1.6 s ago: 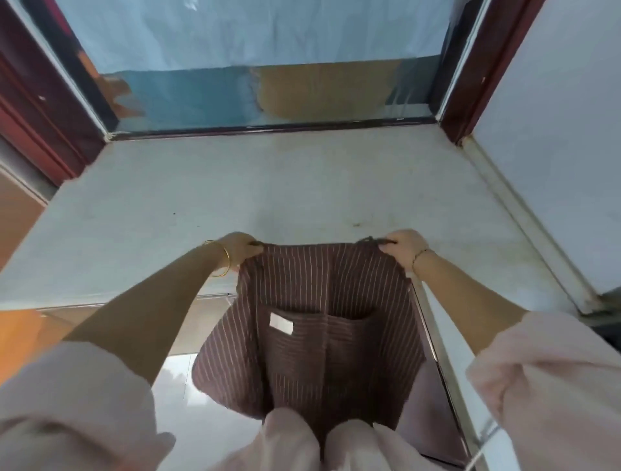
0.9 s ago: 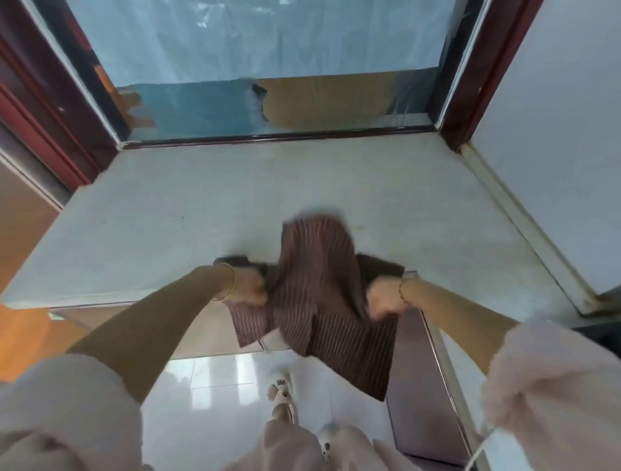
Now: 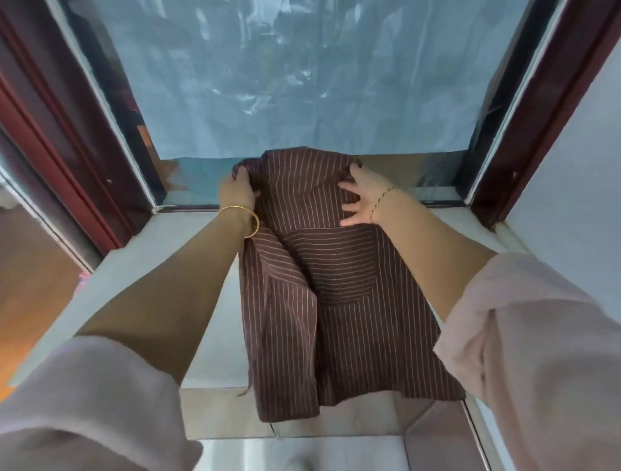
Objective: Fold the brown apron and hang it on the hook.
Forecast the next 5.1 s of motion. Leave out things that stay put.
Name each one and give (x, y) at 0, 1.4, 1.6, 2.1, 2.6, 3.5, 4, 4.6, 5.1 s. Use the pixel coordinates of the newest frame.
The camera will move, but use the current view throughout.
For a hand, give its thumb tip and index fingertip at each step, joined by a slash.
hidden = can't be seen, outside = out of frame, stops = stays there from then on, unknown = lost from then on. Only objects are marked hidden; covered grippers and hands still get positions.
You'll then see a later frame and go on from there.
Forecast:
brown striped apron: (330, 286) (383, 241) (380, 238) (382, 234) (361, 261) (370, 277) (377, 261) (384, 272) (388, 273)
left hand: (241, 168)/(248, 172) (346, 252)/(344, 244) (312, 251)/(297, 241) (330, 260)/(329, 255) (290, 266)/(278, 271) (339, 262)/(337, 246) (363, 325)/(343, 324) (318, 328)/(327, 320) (280, 323)/(302, 327)
right hand: (347, 164)/(345, 172) (400, 264)/(402, 254) (389, 259)/(384, 253) (384, 266)/(384, 268) (445, 282)/(453, 281) (387, 267)/(392, 250) (382, 301)/(398, 309) (416, 343)/(418, 342) (436, 357)/(431, 342)

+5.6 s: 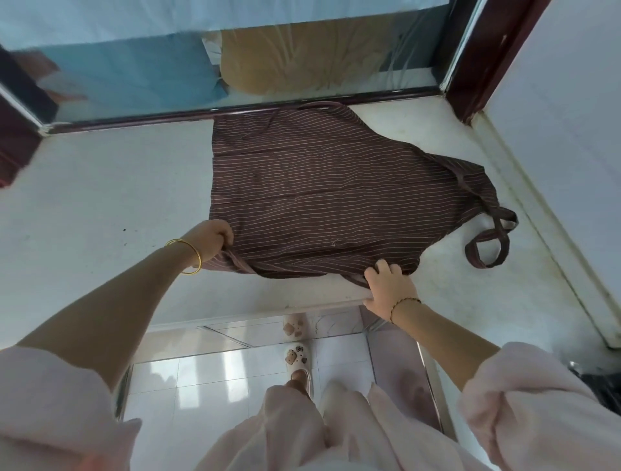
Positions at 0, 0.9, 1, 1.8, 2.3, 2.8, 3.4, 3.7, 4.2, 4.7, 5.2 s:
brown striped apron: (330, 194) (331, 210) (329, 217) (328, 216) (332, 196) (288, 213) (277, 191) (275, 171) (292, 171) (279, 185) (273, 177)
left hand: (214, 243)/(229, 246) (212, 291)/(218, 278) (217, 303)/(226, 290) (333, 327)/(321, 291) (272, 268)/(284, 266) (220, 208)/(221, 201) (253, 156)/(243, 155) (253, 107)/(247, 95) (282, 156)/(282, 149) (251, 168)/(240, 162) (212, 163)/(207, 161)
right hand: (363, 293)/(367, 276) (403, 288)/(390, 292) (395, 282)/(385, 288) (370, 302)/(373, 305) (373, 273)/(372, 274) (339, 166)/(336, 169) (311, 154)/(315, 153) (304, 148)/(313, 155) (338, 97)/(335, 102) (280, 157)/(279, 148) (289, 147)/(299, 148)

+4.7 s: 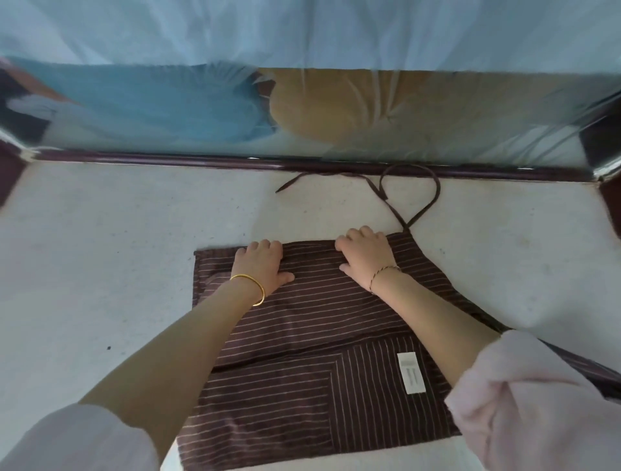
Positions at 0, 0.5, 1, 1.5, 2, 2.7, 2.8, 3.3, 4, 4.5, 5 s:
brown striped apron: (335, 345) (329, 334) (329, 323) (333, 325) (333, 325) (333, 325) (333, 325) (388, 330) (430, 330) (450, 336) (455, 322)
left hand: (294, 270)/(279, 252) (240, 255)/(233, 251) (237, 230)/(230, 231) (312, 266)/(308, 251) (267, 264)/(262, 240) (314, 296)/(307, 269) (384, 312)/(385, 289) (472, 380)/(521, 344) (528, 400)/(581, 363) outside outside
right hand: (338, 258)/(337, 241) (353, 243)/(366, 247) (358, 229)/(367, 233) (374, 270)/(382, 253) (363, 299)/(366, 276) (414, 349)/(415, 320) (447, 374)/(445, 350) outside outside outside outside

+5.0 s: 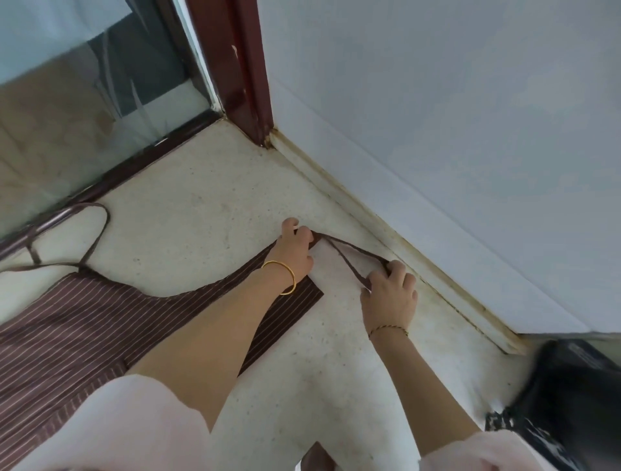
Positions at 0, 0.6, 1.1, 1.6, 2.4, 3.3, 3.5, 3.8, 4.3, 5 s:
brown striped apron: (97, 340) (30, 399) (15, 421) (53, 415) (55, 407) (88, 395) (76, 395) (84, 389) (69, 376) (95, 372)
left hand: (307, 254)/(307, 238) (322, 205)/(312, 146) (164, 269)/(160, 259) (135, 341)/(148, 331) (181, 359)/(178, 358) (1, 339)/outside (5, 335)/(1, 314) (1, 339)/outside outside outside
right hand: (371, 289)/(373, 286) (334, 183)/(321, 164) (282, 249)/(270, 244) (279, 294)/(273, 268) (249, 279)/(248, 267) (67, 288)/(46, 273) (55, 288)/(61, 285) (90, 268)/(85, 248) (74, 260)/(59, 257) (166, 358)/(141, 345)

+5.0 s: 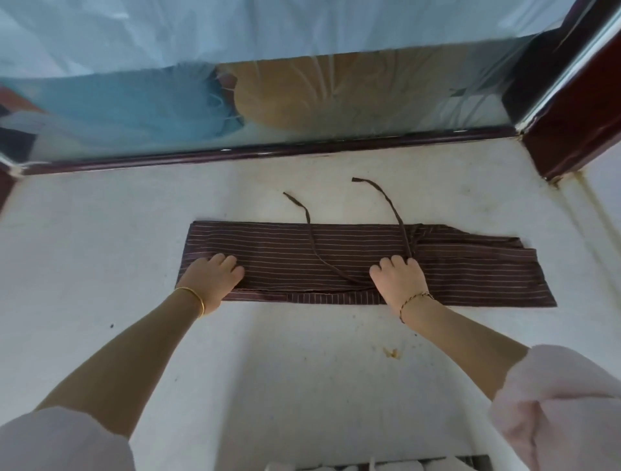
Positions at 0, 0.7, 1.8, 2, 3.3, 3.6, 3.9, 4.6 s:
brown striped apron: (349, 264) (357, 267) (345, 244) (347, 251) (370, 309) (373, 319) (386, 367) (379, 287)
left hand: (223, 285)/(240, 269) (313, 283)/(321, 240) (318, 279)/(347, 233) (315, 280)/(348, 234) outside/(373, 439) (346, 467)/(364, 456) outside/(419, 469) (384, 200)/(388, 192)
right hand: (393, 291)/(378, 269) (389, 300)/(392, 298) (375, 225)/(376, 214) (393, 218)/(389, 221) (412, 358)/(392, 320) (419, 363)/(391, 330) (427, 387)/(421, 386) (429, 328)/(418, 351)

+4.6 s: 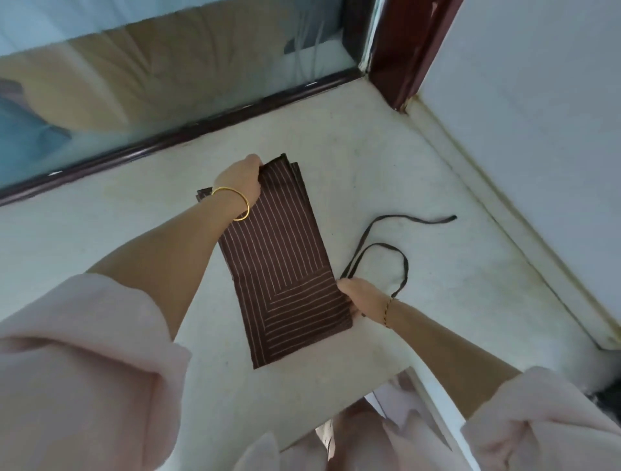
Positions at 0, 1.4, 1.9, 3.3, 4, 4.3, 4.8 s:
brown striped apron: (277, 260) (289, 243) (280, 235) (297, 282) (293, 277) stops
left hand: (251, 173)/(256, 164) (283, 196)/(277, 183) (312, 279)/(304, 272) (320, 342)/(320, 333) (259, 238)/(255, 238) (250, 240)/(246, 240) (288, 277)/(283, 260)
right hand: (333, 280)/(330, 305) (329, 258)/(350, 267) (330, 271)/(322, 253) (347, 264)/(332, 270) (356, 270)/(350, 276) (322, 270)/(330, 268) (322, 266)/(333, 268)

